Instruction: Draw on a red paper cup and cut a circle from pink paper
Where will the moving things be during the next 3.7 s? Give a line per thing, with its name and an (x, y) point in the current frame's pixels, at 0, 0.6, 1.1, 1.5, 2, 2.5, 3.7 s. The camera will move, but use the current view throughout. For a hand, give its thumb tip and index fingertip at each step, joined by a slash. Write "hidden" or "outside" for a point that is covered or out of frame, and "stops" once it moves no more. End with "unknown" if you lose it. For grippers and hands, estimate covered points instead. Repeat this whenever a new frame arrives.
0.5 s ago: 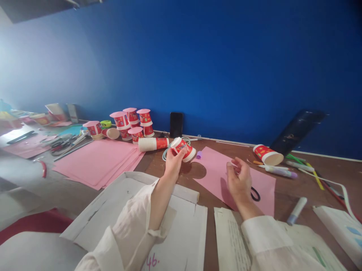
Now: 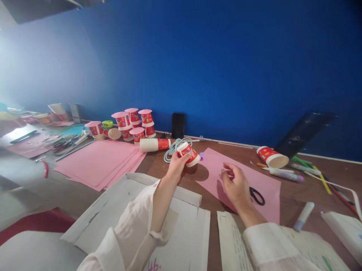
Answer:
black-handled scissors: (253, 193) (253, 193) (253, 193) (253, 193) (247, 189) (243, 187) (244, 164)
pink paper sheet with circular cutout: (239, 183) (239, 183) (239, 183) (239, 183) (239, 183) (239, 183) (230, 177)
right hand: (223, 170)/(224, 164) (219, 173)/(218, 169) (216, 176)/(214, 174) (215, 177)/(212, 176) (231, 172)/(230, 169) (246, 191)/(249, 188) (243, 166)/(248, 161)

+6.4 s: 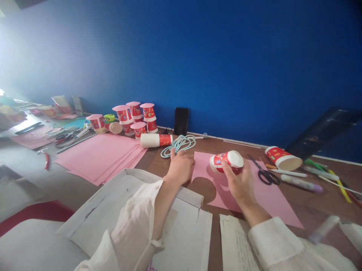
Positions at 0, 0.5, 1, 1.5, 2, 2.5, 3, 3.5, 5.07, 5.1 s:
red paper cup with white tape: (227, 162) (230, 161) (231, 162) (222, 161) (208, 164) stops
left hand: (193, 163)/(195, 167) (191, 153)/(189, 149) (189, 173)/(192, 175) (191, 175)/(193, 179) (187, 171)/(189, 172) stops
right hand: (223, 161)/(231, 157) (225, 160)/(234, 157) (227, 160)/(235, 154) (218, 164)/(231, 152) (202, 166)/(213, 152) (202, 165)/(215, 151) (202, 166)/(214, 150) (201, 166)/(211, 153) (201, 166)/(208, 160) (201, 166)/(208, 160)

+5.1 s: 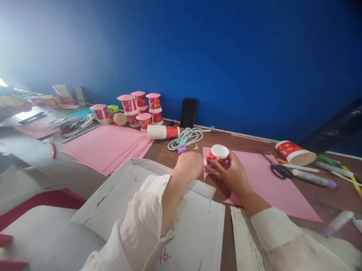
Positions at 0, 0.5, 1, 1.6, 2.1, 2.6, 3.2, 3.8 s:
left hand: (197, 164)/(198, 165) (197, 162)/(199, 164) (205, 148)/(215, 138) (208, 152)/(223, 137) (213, 157)/(227, 147) (213, 159)/(225, 149) stops
right hand: (211, 159)/(217, 153) (210, 161)/(217, 155) (214, 164)/(223, 149) (218, 159)/(222, 150) stops

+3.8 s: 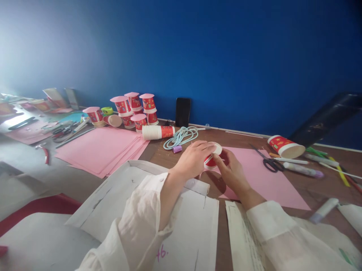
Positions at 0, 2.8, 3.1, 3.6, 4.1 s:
white marker pen: (325, 210) hidden (264, 152) (255, 151) (251, 155)
pale blue marker cap: (316, 218) hidden (256, 168) (231, 161) (226, 162)
left hand: (209, 156)/(218, 149) (201, 157)/(217, 150) (202, 155)/(218, 150) (213, 151)/(217, 142) (228, 163)/(215, 164)

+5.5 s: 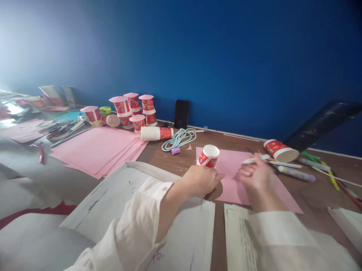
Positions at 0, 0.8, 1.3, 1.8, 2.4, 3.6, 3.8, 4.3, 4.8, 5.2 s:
white marker pen: hidden (244, 161) (242, 160) (242, 160) (241, 160) (216, 173) (215, 173) (218, 171) (224, 171) (229, 169)
left hand: (226, 176)/(214, 180) (214, 155)/(214, 143) (216, 158)/(214, 144) (216, 160)/(215, 147) (217, 159)/(216, 148) (213, 158)/(215, 147) stops

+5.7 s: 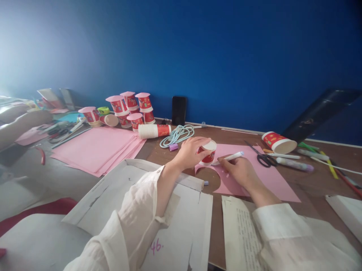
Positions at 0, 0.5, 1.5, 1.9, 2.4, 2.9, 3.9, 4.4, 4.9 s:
white marker pen: (230, 157) (230, 152) (226, 143) (223, 139) (220, 137) (215, 136) (198, 135) (196, 135) (195, 136)
right hand: (219, 158)/(219, 164) (219, 153)/(224, 164) (219, 147)/(223, 154) (216, 144)/(219, 150) (211, 142)/(215, 148) (207, 144)/(210, 147) (197, 145)/(201, 145) unknown

